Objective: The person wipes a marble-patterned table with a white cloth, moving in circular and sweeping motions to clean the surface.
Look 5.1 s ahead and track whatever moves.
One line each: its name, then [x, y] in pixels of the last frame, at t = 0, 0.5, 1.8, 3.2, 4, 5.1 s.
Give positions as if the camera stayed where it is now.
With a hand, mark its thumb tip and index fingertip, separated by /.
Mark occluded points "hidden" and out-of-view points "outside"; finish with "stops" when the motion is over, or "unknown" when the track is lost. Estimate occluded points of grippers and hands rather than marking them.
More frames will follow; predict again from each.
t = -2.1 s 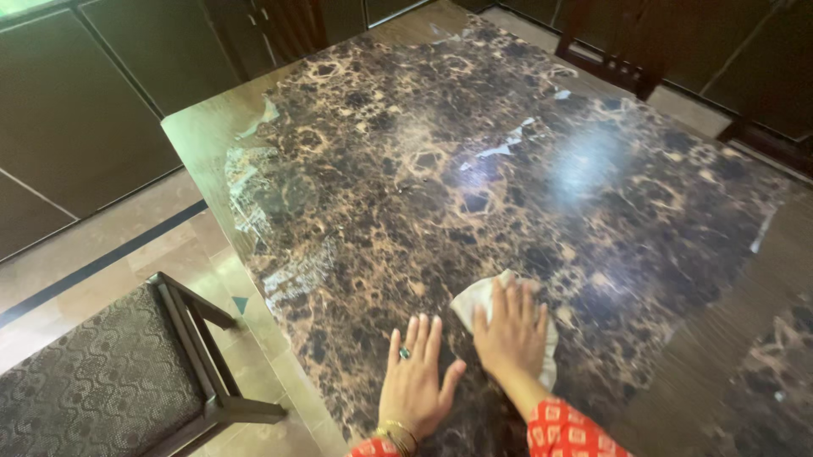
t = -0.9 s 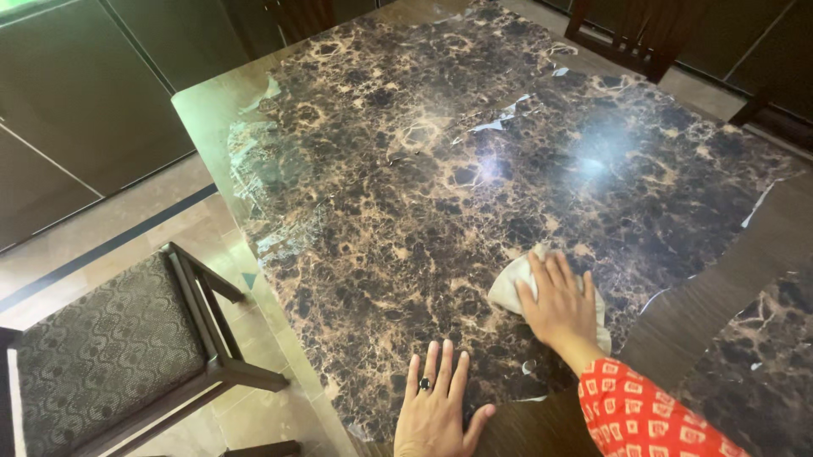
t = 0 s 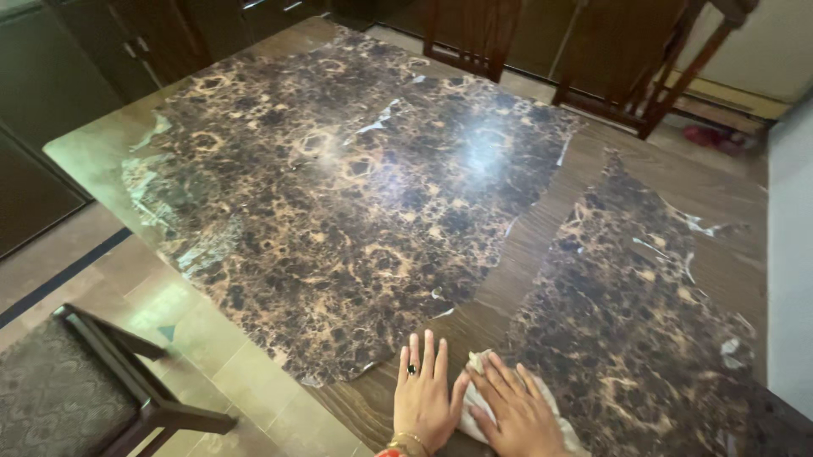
white cloth: [513, 406] [520, 336] [540, 401] [585, 335] outside [657, 333]
left hand: [465, 375]/[438, 340] [490, 368]/[451, 331] [508, 393]/[473, 350] [572, 422]/[530, 380] outside/[587, 420] [637, 455]/[596, 408]
right hand: [471, 407]/[473, 364] [489, 332]/[490, 295] [504, 400]/[505, 355] [560, 321]/[572, 291] outside/[626, 427] [629, 325]/[631, 291]

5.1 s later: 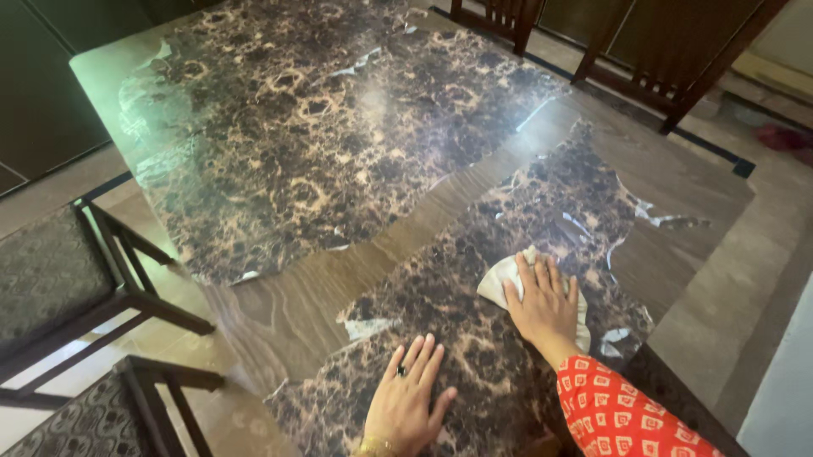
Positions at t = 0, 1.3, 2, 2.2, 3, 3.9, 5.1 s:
white cloth: [533, 296] [543, 339] [554, 254] [554, 260] [603, 291] [629, 237] [653, 180]
left hand: [452, 390]/[435, 346] [504, 344]/[479, 308] [523, 286]/[492, 255] [522, 283]/[492, 254] [559, 287]/[535, 248] [572, 240]/[546, 216] [576, 240]/[549, 212]
right hand: [506, 283]/[522, 253] [505, 329]/[518, 292] [524, 245]/[536, 217] [526, 250]/[540, 224] [574, 282]/[577, 254] [604, 219]/[617, 199] [629, 166]/[644, 148]

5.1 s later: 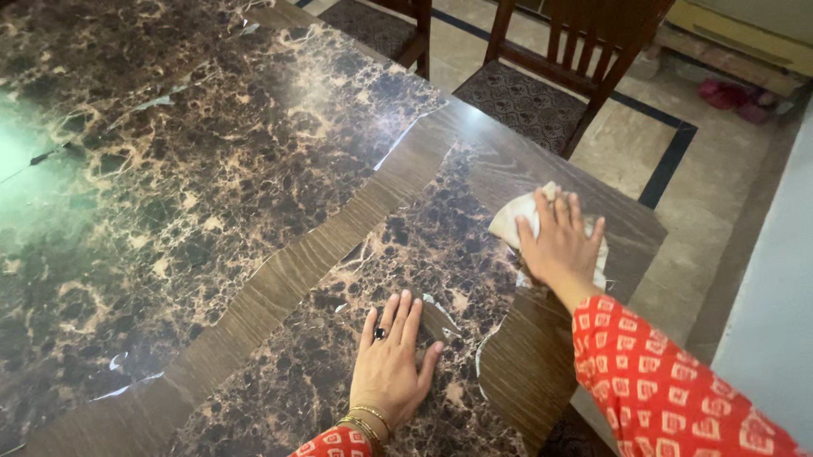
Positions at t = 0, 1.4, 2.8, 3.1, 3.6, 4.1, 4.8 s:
white cloth: [549, 232] [391, 344] [283, 449] [298, 357] [308, 301] [239, 455] [234, 443]
left hand: [437, 343]/[412, 298] [296, 391]/[285, 343] [192, 450]/[179, 403] [197, 445]/[180, 397] [200, 437]/[187, 388] outside/[156, 417] outside
right hand: [519, 217]/[540, 187] [352, 338]/[368, 296] [242, 443]/[248, 388] [261, 359]/[273, 314] [273, 297]/[287, 258] outside/[209, 405] outside/[195, 401]

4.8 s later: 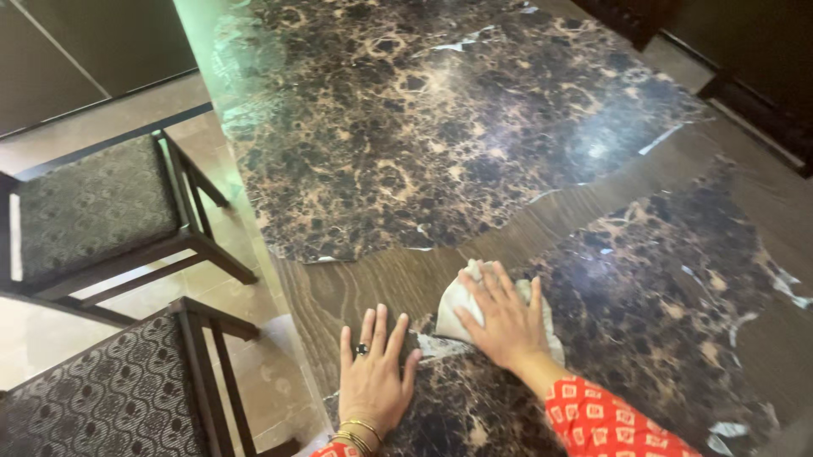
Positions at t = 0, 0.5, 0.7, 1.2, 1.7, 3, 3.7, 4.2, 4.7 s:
white cloth: [495, 312] [486, 242] [454, 260] [444, 395] [434, 303] [406, 360] [396, 287] [330, 239] [365, 319]
left hand: [417, 352]/[401, 316] [422, 346]/[405, 310] [421, 344]/[401, 305] [373, 336]/[343, 308] [377, 336]/[339, 314] [360, 345]/[306, 321] [372, 334]/[314, 319] [368, 328]/[318, 312] [357, 349]/[309, 331]
right hand: [459, 311]/[465, 271] [458, 227]/[474, 200] [424, 250]/[435, 220] [404, 414]/[394, 364] [397, 316]/[394, 272] [371, 388]/[345, 346] [365, 300]/[354, 262] [296, 239]/[298, 209] [328, 336]/[319, 294]

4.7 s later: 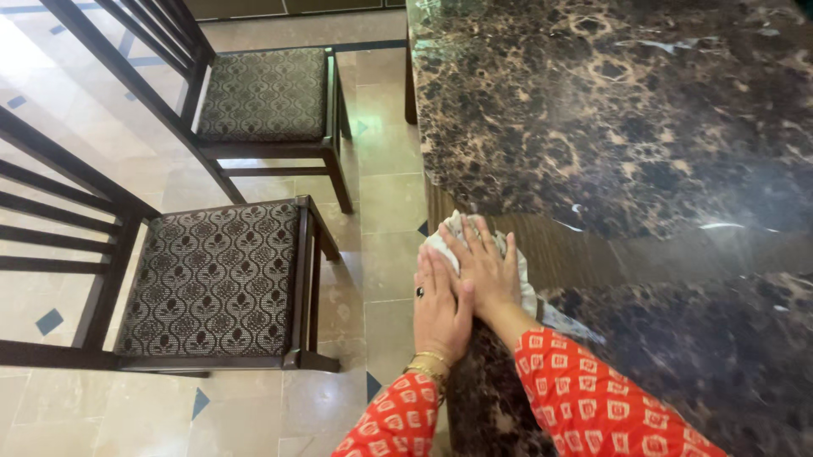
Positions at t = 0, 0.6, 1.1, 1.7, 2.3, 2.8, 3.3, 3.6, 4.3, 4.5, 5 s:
white cloth: [476, 263] [523, 417] [514, 389] [478, 310] outside outside outside outside outside outside outside
left hand: [470, 282]/[430, 250] [501, 439]/[452, 384] [502, 419]/[453, 369] [490, 410]/[440, 363] outside/[474, 447] outside outside/[543, 455] outside outside outside outside/[762, 429]
right hand: [439, 263]/[444, 225] [482, 425]/[472, 373] [468, 392]/[462, 346] [438, 311]/[445, 272] outside outside/[604, 451] outside/[722, 436] outside outside outside outside

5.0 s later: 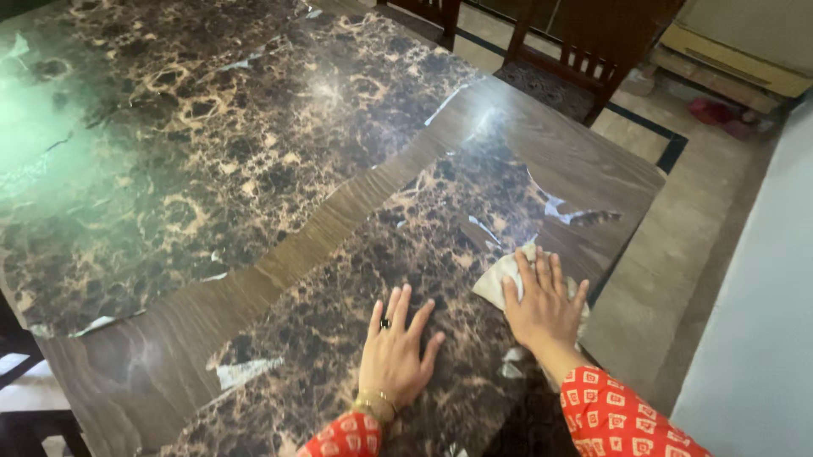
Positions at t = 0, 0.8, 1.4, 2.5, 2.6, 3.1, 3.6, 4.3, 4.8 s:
white cloth: [531, 289] [481, 335] [487, 325] [492, 285] [482, 295] [525, 293] [562, 228] [518, 238] [500, 280]
left hand: [439, 336]/[427, 301] [432, 329]/[418, 291] [446, 288]/[439, 255] [445, 276]/[442, 245] [445, 272]/[443, 241] [444, 272]/[443, 242] [443, 270]/[441, 240] [446, 266]/[443, 239] [459, 265]/[451, 230]
right hand: [506, 282]/[520, 250] [449, 316]/[482, 287] [452, 305]/[475, 276] [460, 267]/[488, 240] [449, 281]/[474, 251] [492, 280]/[506, 254] [534, 214]/[550, 192] [489, 219]/[512, 200] [466, 270]/[478, 242]

